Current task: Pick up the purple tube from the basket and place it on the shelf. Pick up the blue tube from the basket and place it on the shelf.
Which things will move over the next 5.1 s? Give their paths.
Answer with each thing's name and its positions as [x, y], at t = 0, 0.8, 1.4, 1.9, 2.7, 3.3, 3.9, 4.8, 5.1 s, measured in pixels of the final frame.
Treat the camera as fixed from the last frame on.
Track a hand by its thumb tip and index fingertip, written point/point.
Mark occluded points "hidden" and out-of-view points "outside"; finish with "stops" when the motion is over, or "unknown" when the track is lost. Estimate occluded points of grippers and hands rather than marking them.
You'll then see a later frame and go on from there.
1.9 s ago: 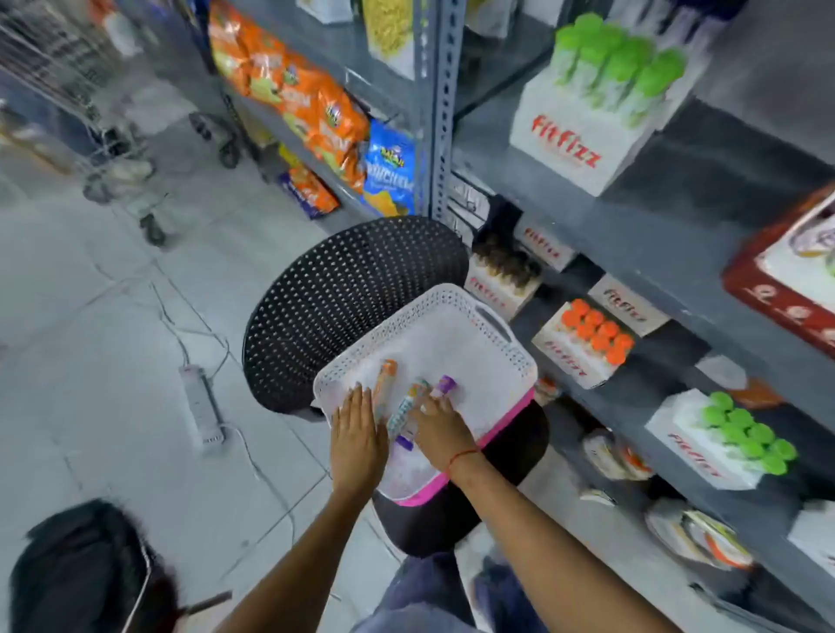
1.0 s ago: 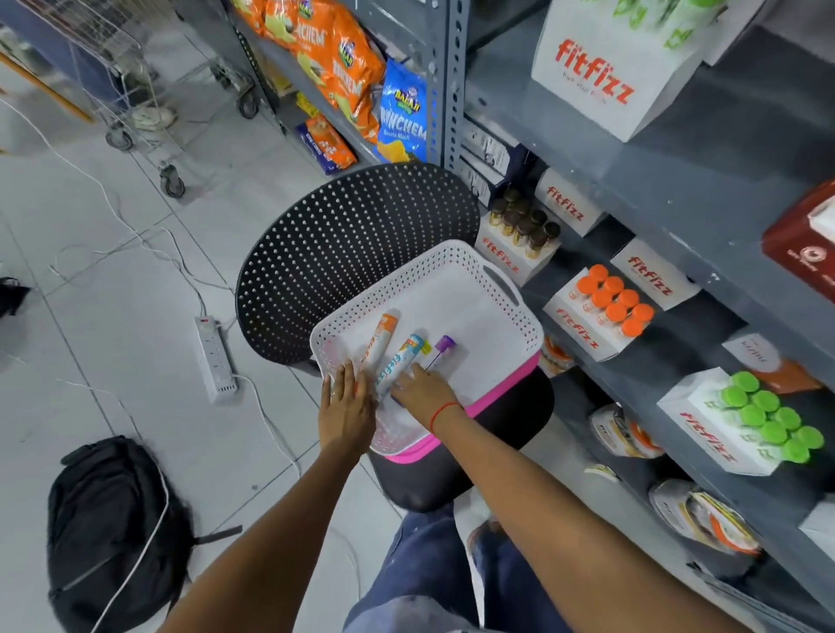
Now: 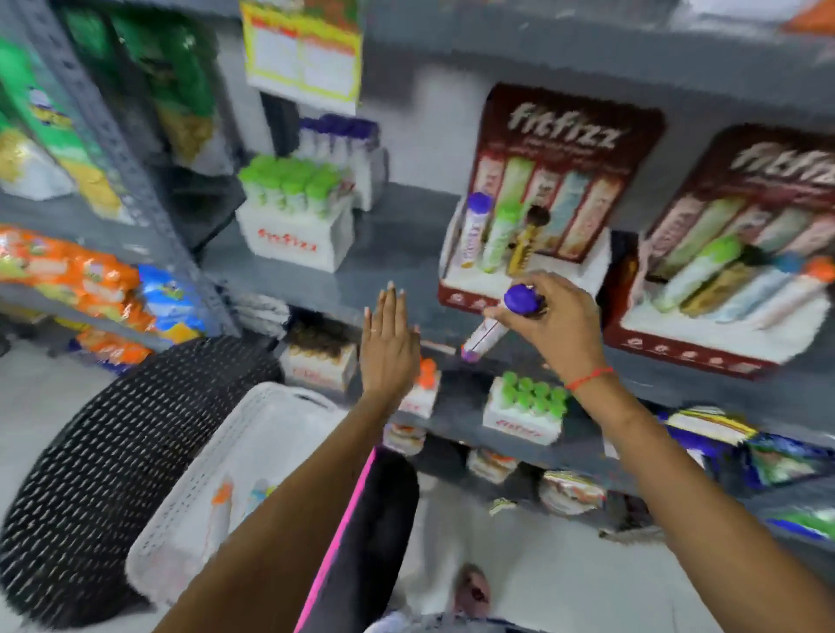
purple-capped white tube: [496, 326] [688, 263] [684, 269] [685, 268] stops
blue-capped white tube: [258, 496] [258, 496] [258, 496] [258, 496] [258, 496] [258, 496] [267, 509] [425, 357] [548, 286]
left hand: [408, 331]/[395, 297] [488, 325]/[445, 287] [487, 326]/[446, 289] [488, 326]/[446, 288] [489, 322]/[450, 286] [238, 503]/[205, 498] [213, 577]/[171, 553] [370, 357]/[349, 318] [465, 322]/[417, 286]
right hand: [486, 314]/[513, 296] [690, 237]/[723, 224] [694, 245]/[701, 228] [704, 256]/[699, 225] [673, 222]/[723, 180] [290, 454]/[287, 430] [255, 553]/[243, 557] [440, 358]/[428, 333] [571, 275]/[570, 250]

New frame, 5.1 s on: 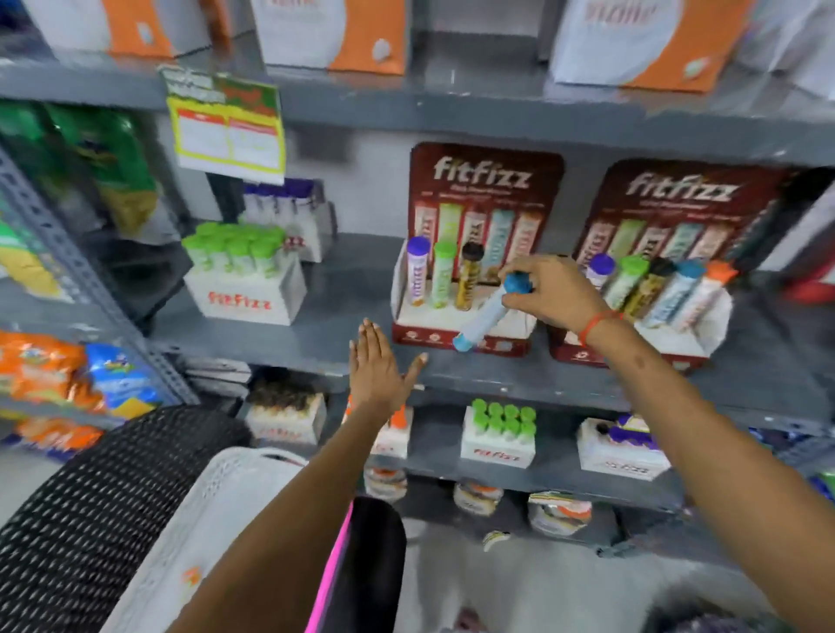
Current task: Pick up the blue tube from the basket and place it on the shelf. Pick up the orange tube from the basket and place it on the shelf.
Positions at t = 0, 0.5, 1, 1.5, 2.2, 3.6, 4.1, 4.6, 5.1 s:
blue-capped white tube: [489, 313] [521, 273] [508, 268] [513, 274] [509, 271] hidden hidden [510, 272] [510, 272]
orange-capped white tube: [189, 586] [189, 586] [189, 586] [189, 586] [189, 586] [216, 558] [273, 483] [468, 291] [542, 263]
left hand: [422, 356]/[373, 326] [435, 355]/[389, 322] [434, 352]/[390, 320] [438, 356]/[395, 323] [434, 352]/[392, 319] outside [232, 554]/[189, 540] [409, 365]/[378, 331] [429, 354]/[396, 325]
right hand: [508, 300]/[504, 279] [533, 261]/[531, 234] [505, 255]/[516, 236] [513, 255]/[525, 242] [517, 255]/[515, 222] [259, 610]/[244, 615] [280, 482]/[269, 465] [475, 270]/[478, 261] [541, 246]/[556, 246]

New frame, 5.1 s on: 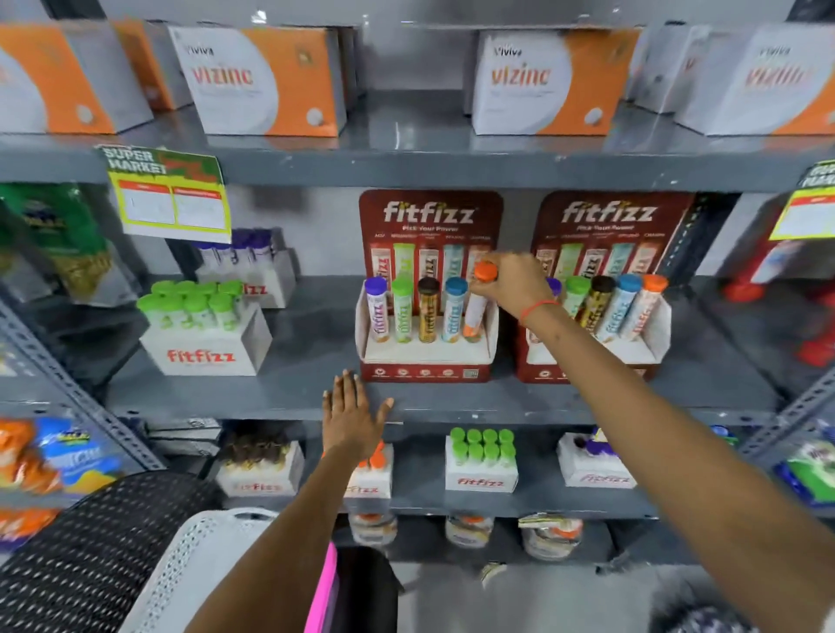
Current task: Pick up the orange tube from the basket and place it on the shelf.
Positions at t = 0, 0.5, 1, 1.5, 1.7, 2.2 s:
right hand: [475, 284]/[489, 282] [476, 296]/[485, 287] [476, 292]/[475, 274] [473, 292]/[482, 276] [481, 291]/[470, 274] [488, 287]/[478, 275]

